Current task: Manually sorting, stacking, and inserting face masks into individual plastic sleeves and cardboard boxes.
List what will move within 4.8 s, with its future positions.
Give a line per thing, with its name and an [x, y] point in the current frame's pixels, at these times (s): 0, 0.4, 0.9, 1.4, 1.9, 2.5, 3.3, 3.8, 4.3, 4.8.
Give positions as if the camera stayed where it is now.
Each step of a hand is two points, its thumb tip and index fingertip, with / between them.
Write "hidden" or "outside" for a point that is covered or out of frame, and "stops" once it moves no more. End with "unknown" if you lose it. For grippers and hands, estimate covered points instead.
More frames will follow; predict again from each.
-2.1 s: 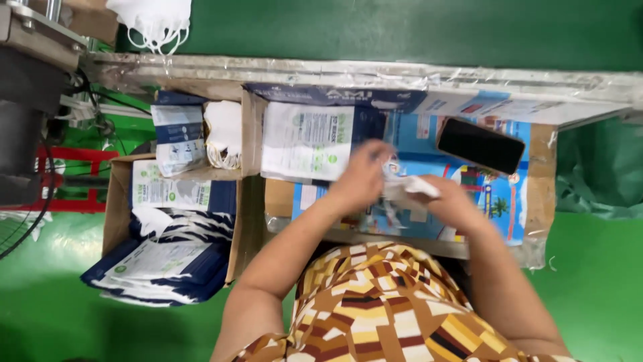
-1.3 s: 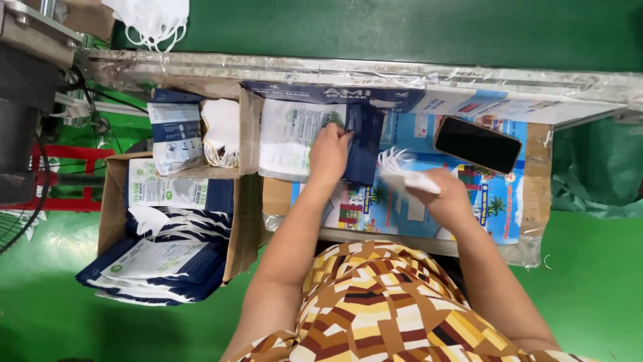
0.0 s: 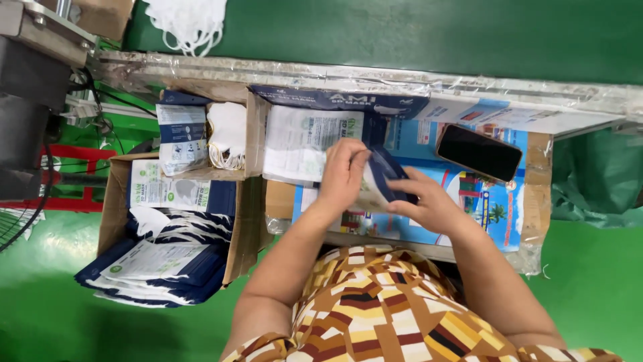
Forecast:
stack of white face masks: [187, 18] [187, 18] [239, 6] [362, 73] [417, 173] [418, 183] [423, 172] [418, 173] [428, 178] [419, 195]
white and navy plastic mask sleeve: [374, 183] [373, 201] [613, 20] stops
white and navy plastic mask sleeve: [313, 143] [313, 143] [313, 143] [313, 143] [313, 143] [313, 143] [352, 163] [354, 159] [349, 159] [348, 163]
left hand: [377, 160]/[374, 158] [382, 176]/[380, 171] [313, 51]/[281, 6] [337, 101]/[340, 87] [384, 201]/[396, 150] [395, 196]/[415, 168] [388, 176]/[387, 168] [392, 178]/[391, 167] [396, 163]/[393, 144] [391, 139]/[391, 141]
right hand: [392, 204]/[391, 192] [398, 185]/[393, 179] [437, 170]/[436, 161] [431, 168]/[427, 149] [411, 195]/[430, 161] [405, 194]/[407, 172] [430, 187]/[429, 163] [422, 187]/[422, 166] [437, 187]/[430, 169] [423, 197]/[421, 183]

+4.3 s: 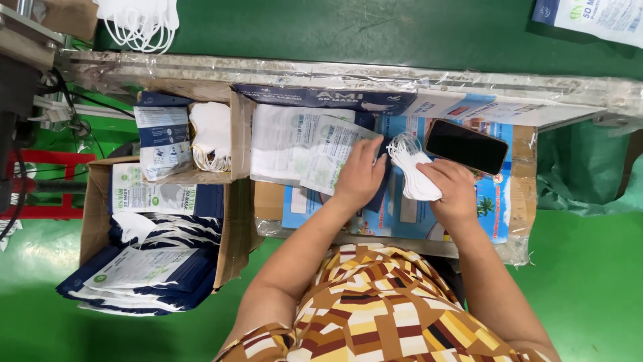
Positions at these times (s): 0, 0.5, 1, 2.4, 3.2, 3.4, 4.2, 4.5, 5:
stack of white face masks: [416, 175] [410, 192] [590, 269] [410, 183] [412, 183] [408, 185] [406, 191] [390, 180] [388, 191]
white and navy plastic mask sleeve: [337, 157] [337, 161] [354, 165] [339, 158] stops
single white face mask: hidden hidden hidden hidden hidden hidden hidden [373, 172] [145, 239]
left hand: [386, 160]/[382, 140] [379, 136]/[380, 138] [354, 148]/[352, 142] [407, 184]/[401, 151] [406, 182]/[398, 149] [402, 183]/[375, 145] [397, 179]/[391, 176] [356, 153]/[350, 149] [162, 234]/[160, 231]
right hand: [426, 183]/[419, 166] [413, 193]/[411, 180] [450, 182]/[450, 172] [417, 202]/[427, 169] [417, 199]/[423, 169] [415, 201]/[428, 169] [410, 195]/[408, 170] [402, 195]/[398, 184] [409, 189]/[406, 180]

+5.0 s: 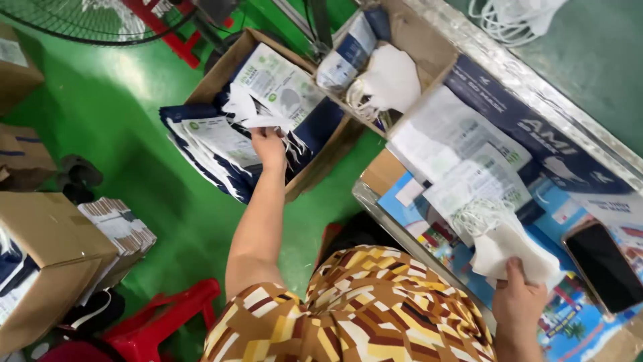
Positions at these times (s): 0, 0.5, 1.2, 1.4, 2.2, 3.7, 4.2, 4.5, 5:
stack of white face masks: [510, 249] [520, 251] [521, 247] [522, 245] [612, 309] [602, 310] [599, 300] [539, 291] [556, 301]
white and navy plastic mask sleeve: [477, 189] [477, 189] [477, 189] [477, 189] [503, 255] [508, 240] [515, 228] [520, 222] [488, 284]
single white face mask: [259, 115] [243, 92] [251, 98] stops
single white face mask: [390, 78] [390, 78] [412, 77] [412, 78] outside hidden hidden hidden hidden
left hand: [272, 121]/[272, 118] [260, 105]/[237, 107] [401, 96]/[395, 69] [402, 63]/[403, 54] [538, 258]/[556, 246] [511, 293]/[520, 285] [518, 283]/[527, 273] [528, 280]/[535, 263] [542, 274]/[538, 268]
right hand: [514, 260]/[515, 249] [523, 266]/[525, 254] [521, 264]/[532, 256] [519, 261]/[528, 252] [597, 318]/[635, 325] [583, 319]/[600, 314] [584, 309]/[600, 306] [543, 304]/[559, 295] [538, 285]/[547, 281]

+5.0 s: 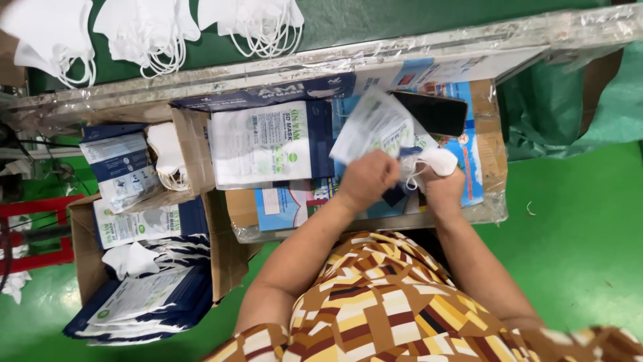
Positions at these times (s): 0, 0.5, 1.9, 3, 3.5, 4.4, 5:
stack of white face masks: [434, 163] [391, 191] hidden hidden hidden hidden hidden
stack of white face masks: [251, 17] [251, 17] [251, 17] [339, 9] [367, 154] [376, 144] [364, 164]
white and navy plastic mask sleeve: [394, 197] [360, 200] [359, 177] hidden hidden hidden hidden
white and navy plastic mask sleeve: [374, 129] [385, 143] [297, 137] stops
white and navy plastic mask sleeve: [271, 143] [271, 143] [271, 143] [271, 143] [271, 143] [254, 144] [252, 147]
left hand: [395, 166]/[389, 165] [371, 126]/[359, 102] [357, 152]/[353, 149] [320, 46]/[319, 36] [356, 182]/[348, 122] [291, 149]/[285, 137] [283, 137]/[278, 140]
right hand: [414, 166]/[417, 156] [385, 200]/[382, 185] [380, 195]/[372, 185] [430, 149]/[431, 125] [370, 174]/[385, 134] [391, 160]/[391, 138] [388, 170]/[372, 153]

